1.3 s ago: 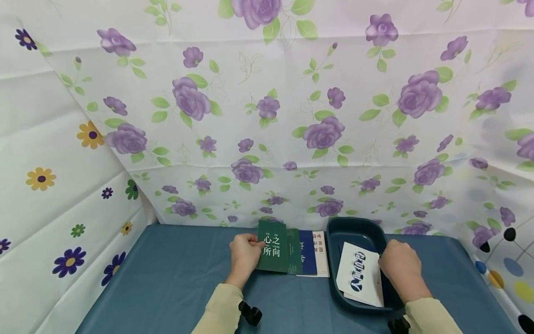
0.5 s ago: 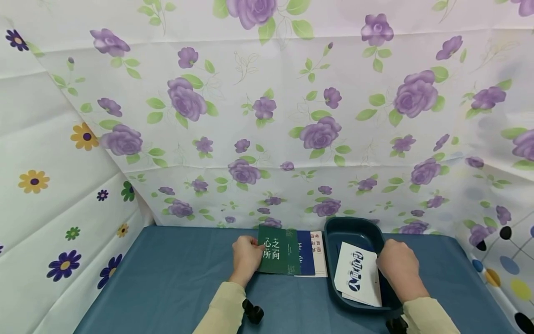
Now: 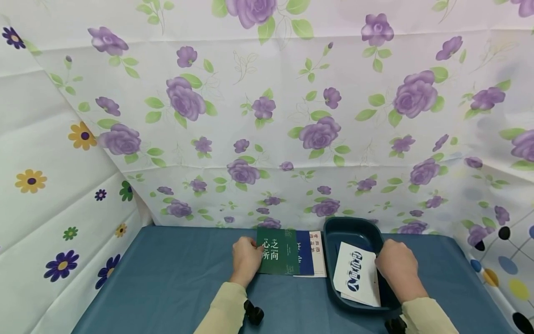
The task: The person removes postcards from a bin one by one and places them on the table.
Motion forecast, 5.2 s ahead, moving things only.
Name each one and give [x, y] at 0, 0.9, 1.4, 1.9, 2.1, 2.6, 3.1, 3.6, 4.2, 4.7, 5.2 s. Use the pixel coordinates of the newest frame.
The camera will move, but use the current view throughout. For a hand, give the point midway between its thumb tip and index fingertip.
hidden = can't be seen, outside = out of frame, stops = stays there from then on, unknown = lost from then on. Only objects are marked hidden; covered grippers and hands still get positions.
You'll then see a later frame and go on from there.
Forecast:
white postcard with blue circles: [354, 272] [354, 272] [354, 272] [354, 272] [354, 272] [354, 272] [354, 272] [354, 272] [354, 272] [365, 271] [362, 274]
left hand: [257, 245] [257, 247] [257, 247] [274, 230] [287, 227] [323, 233] [344, 250] [349, 260] [351, 268] [355, 278] [347, 269]

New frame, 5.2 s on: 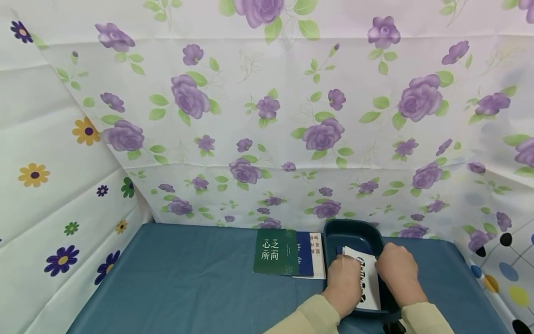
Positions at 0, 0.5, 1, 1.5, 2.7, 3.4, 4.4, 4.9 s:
white postcard with blue circles: [364, 276] [363, 271] [360, 267] [345, 248] [277, 223] [254, 238] [248, 246] [254, 248]
left hand: [347, 272] [348, 266] [346, 261] [330, 241] [264, 221] [243, 233] [235, 243] [240, 246]

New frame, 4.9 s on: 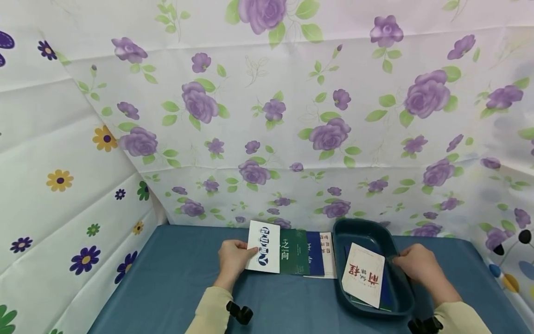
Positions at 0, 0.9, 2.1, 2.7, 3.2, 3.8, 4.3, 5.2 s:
cream postcard with red characters: [364, 274] [364, 274] [364, 274] [364, 274] [364, 274] [364, 274] [364, 274] [375, 268]
left hand: [251, 245] [253, 249] [275, 231] [329, 236] [357, 258] [363, 270] [361, 271] [356, 266]

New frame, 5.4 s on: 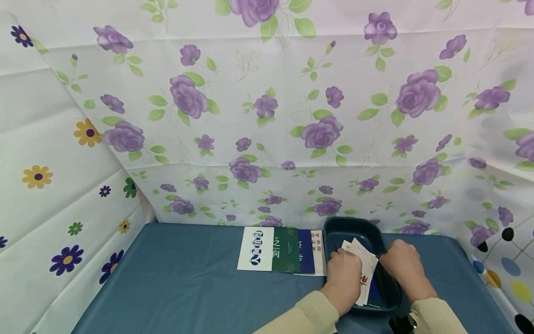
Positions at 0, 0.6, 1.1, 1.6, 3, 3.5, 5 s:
cream postcard with red characters: [365, 266] [362, 266] [354, 256] [334, 235] [271, 217] [253, 224] [245, 246]
left hand: [346, 264] [342, 260] [338, 251] [319, 232] [256, 219] [240, 225] [232, 247]

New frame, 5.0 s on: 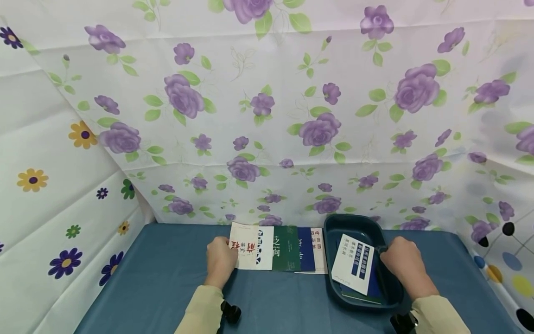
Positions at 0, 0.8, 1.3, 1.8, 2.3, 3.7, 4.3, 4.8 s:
cream postcard with red characters: [244, 246] [244, 247] [232, 248] stops
white postcard with navy text bars: [353, 263] [353, 263] [353, 263] [353, 263] [353, 263] [353, 263] [354, 252] [358, 257]
left hand: [231, 246] [232, 248] [250, 228] [291, 223] [330, 237] [351, 266] [348, 262] [346, 259]

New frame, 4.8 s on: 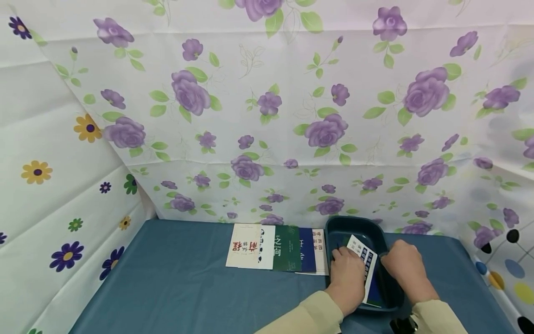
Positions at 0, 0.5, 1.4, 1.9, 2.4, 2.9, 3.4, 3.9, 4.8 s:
white postcard with navy text bars: [365, 260] [366, 263] [352, 257] [320, 235] [285, 226] [251, 224] [233, 233] [235, 240] [236, 245]
left hand: [347, 261] [348, 261] [336, 251] [305, 229] [271, 221] [237, 220] [220, 228] [222, 236] [223, 242]

